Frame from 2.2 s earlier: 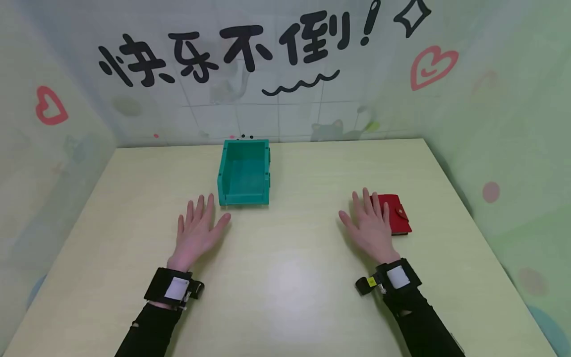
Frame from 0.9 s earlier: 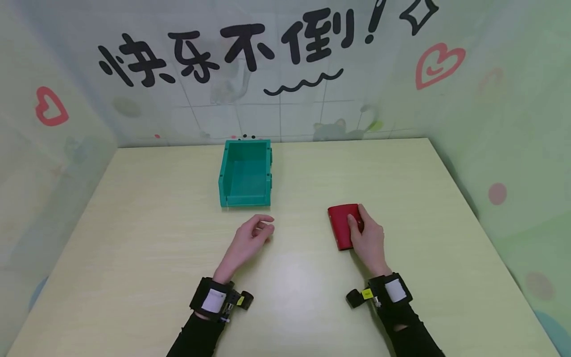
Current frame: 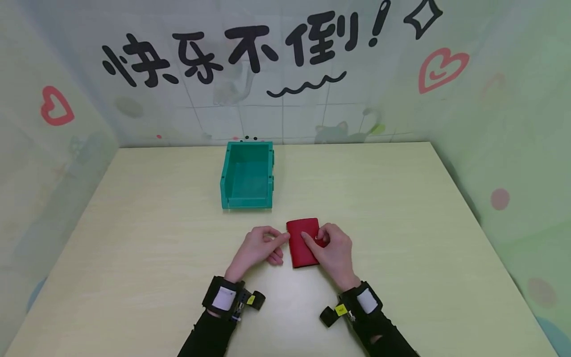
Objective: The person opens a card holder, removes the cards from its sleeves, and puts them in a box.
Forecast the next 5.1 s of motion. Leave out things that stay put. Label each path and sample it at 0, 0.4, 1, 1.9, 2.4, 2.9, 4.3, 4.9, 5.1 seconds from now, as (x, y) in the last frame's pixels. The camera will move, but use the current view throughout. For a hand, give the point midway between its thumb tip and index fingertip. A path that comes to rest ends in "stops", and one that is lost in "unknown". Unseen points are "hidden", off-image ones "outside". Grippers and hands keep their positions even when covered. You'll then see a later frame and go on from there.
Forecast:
left hand: (283, 236) (284, 238) (286, 240) (287, 239) (287, 239) (287, 239) (294, 239) stops

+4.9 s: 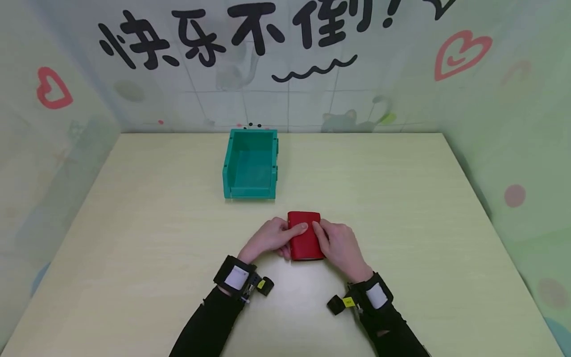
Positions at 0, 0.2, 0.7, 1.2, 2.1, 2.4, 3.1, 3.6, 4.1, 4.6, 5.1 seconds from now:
red card holder: (305, 235) (306, 236) (307, 234) (309, 234) (305, 235) (305, 235) (301, 235) (288, 235) stops
left hand: (297, 234) (297, 234) (295, 229) (313, 218) (295, 212) (291, 212) (288, 207) (266, 216) (272, 225) (288, 232) (288, 228)
right hand: (311, 232) (319, 228) (327, 223) (325, 220) (321, 218) (315, 219) (306, 218) (301, 218) (307, 213) (305, 214) (302, 217)

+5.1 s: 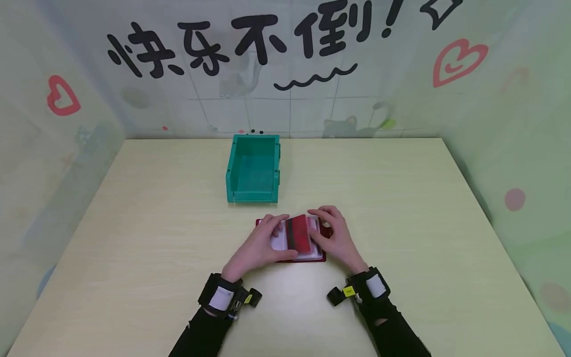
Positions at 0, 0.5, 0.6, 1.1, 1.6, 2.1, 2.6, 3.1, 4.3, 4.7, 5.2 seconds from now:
red VIP card: (298, 234) (276, 237) (274, 239) (274, 241) (274, 242) (274, 242) (273, 242) (275, 243) (299, 236) (305, 232) (306, 229)
left hand: (290, 232) (272, 229) (268, 234) (262, 241) (262, 242) (261, 242) (261, 243) (261, 243) (262, 242) (243, 213) (241, 178)
right hand: (304, 221) (286, 236) (288, 235) (285, 239) (279, 234) (279, 234) (279, 232) (280, 238) (300, 233) (307, 229) (308, 225)

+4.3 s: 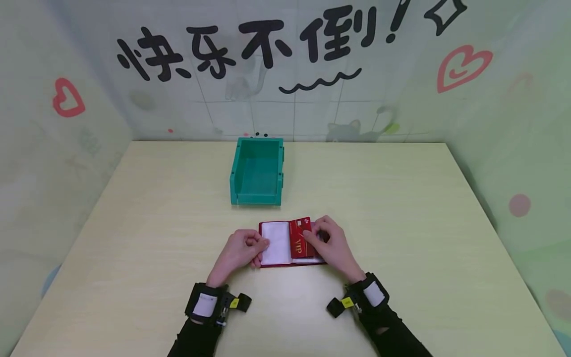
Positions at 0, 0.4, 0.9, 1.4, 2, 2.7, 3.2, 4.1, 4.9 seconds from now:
teal plastic box: (257, 173) (257, 173) (267, 171) (298, 173) (311, 175) stops
red VIP card: (302, 238) (308, 234) (309, 231) (321, 209) (326, 177) (306, 181) stops
left hand: (265, 244) (246, 214) (245, 180) (276, 183) (275, 189) (271, 223) stops
right hand: (303, 235) (310, 231) (311, 227) (322, 207) (327, 173) (300, 174) (305, 177) (294, 223) (303, 227)

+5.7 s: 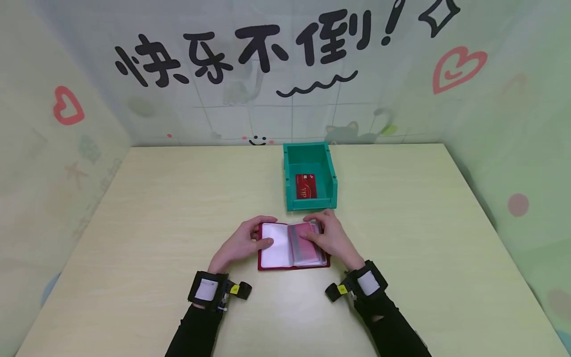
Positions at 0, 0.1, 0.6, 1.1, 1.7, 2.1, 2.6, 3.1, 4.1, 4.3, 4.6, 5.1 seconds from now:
red VIP card: (303, 242) (304, 242) (304, 243) (303, 244) (286, 240) (278, 242) stops
left hand: (271, 229) (272, 230) (271, 229) (272, 229) (273, 235) (273, 236) (269, 241) stops
right hand: (298, 225) (298, 225) (301, 226) (305, 226) (290, 237) stops

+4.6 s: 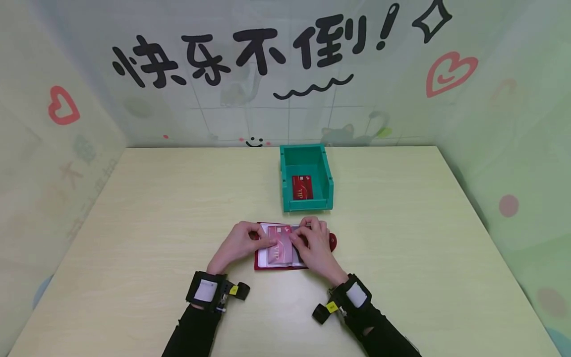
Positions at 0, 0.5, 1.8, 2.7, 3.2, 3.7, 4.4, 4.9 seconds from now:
red VIP card: (279, 244) (279, 244) (297, 244) (310, 183) (307, 187) stops
right hand: (288, 236) (285, 239) (297, 239) (309, 176) (300, 180) (299, 185) (293, 191) (297, 232)

